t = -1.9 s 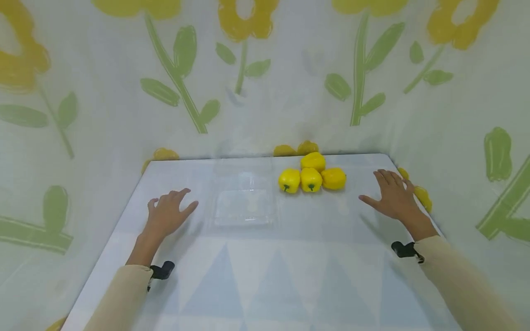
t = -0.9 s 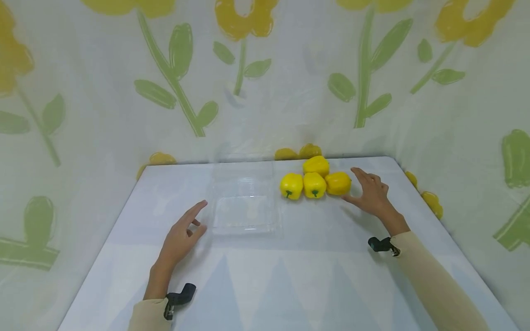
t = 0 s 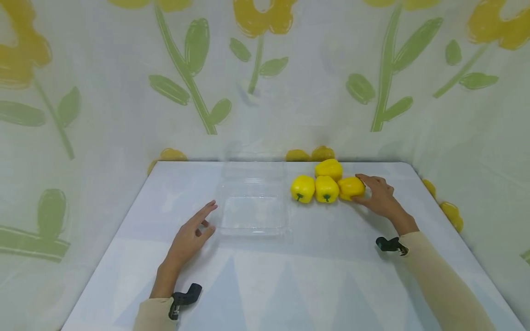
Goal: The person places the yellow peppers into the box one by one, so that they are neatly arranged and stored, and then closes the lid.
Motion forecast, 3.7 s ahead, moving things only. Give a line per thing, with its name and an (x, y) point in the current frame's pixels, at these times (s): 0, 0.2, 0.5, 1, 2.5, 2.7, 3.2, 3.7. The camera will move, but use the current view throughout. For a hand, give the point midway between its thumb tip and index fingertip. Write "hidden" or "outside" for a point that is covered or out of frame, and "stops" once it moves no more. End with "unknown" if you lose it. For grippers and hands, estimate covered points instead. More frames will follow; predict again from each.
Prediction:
yellow bell pepper: (351, 188) (352, 189) (356, 189) (358, 187) (338, 185) (334, 185) (325, 184) (312, 184)
right hand: (353, 187) (354, 188) (358, 187) (362, 186) (341, 185) (338, 185) (329, 185) (317, 185)

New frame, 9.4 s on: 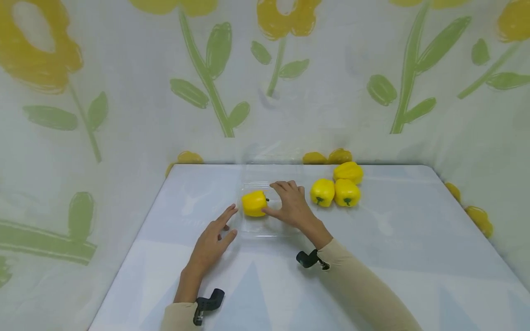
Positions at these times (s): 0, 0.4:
right hand: (265, 198) (282, 194)

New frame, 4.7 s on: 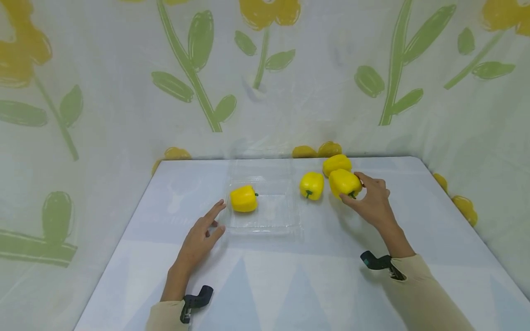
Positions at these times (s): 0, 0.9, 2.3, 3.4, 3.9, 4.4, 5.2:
yellow bell pepper: (344, 184) (329, 184) (306, 181) (289, 185) (280, 188) (273, 192) (274, 196)
right hand: (347, 185) (337, 185) (313, 182) (296, 185) (287, 187) (279, 191) (279, 195)

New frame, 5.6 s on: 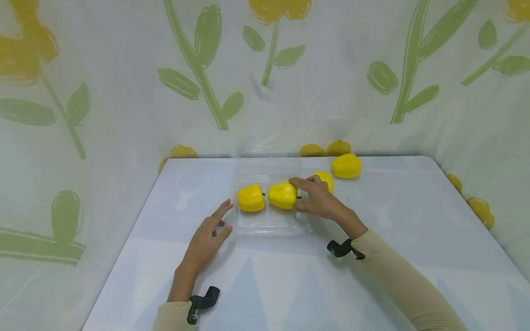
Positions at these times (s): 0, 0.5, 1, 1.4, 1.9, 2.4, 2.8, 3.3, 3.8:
right hand: (290, 194) (306, 183) (332, 173) (341, 167) (348, 164) (349, 164) (351, 165) (355, 168) (357, 172)

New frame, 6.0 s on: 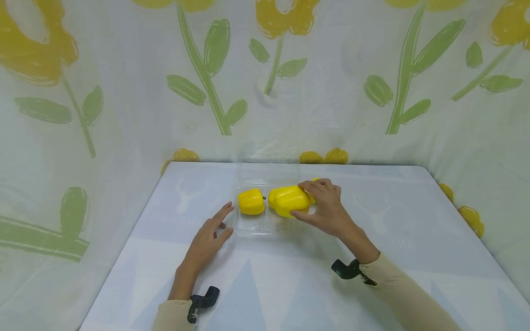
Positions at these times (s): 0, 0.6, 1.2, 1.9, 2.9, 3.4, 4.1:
yellow bell pepper: (292, 201) (273, 210) (259, 214) (255, 215) stops
right hand: (293, 202) (273, 210) (260, 214) (255, 215) (255, 217) (256, 217) (302, 188)

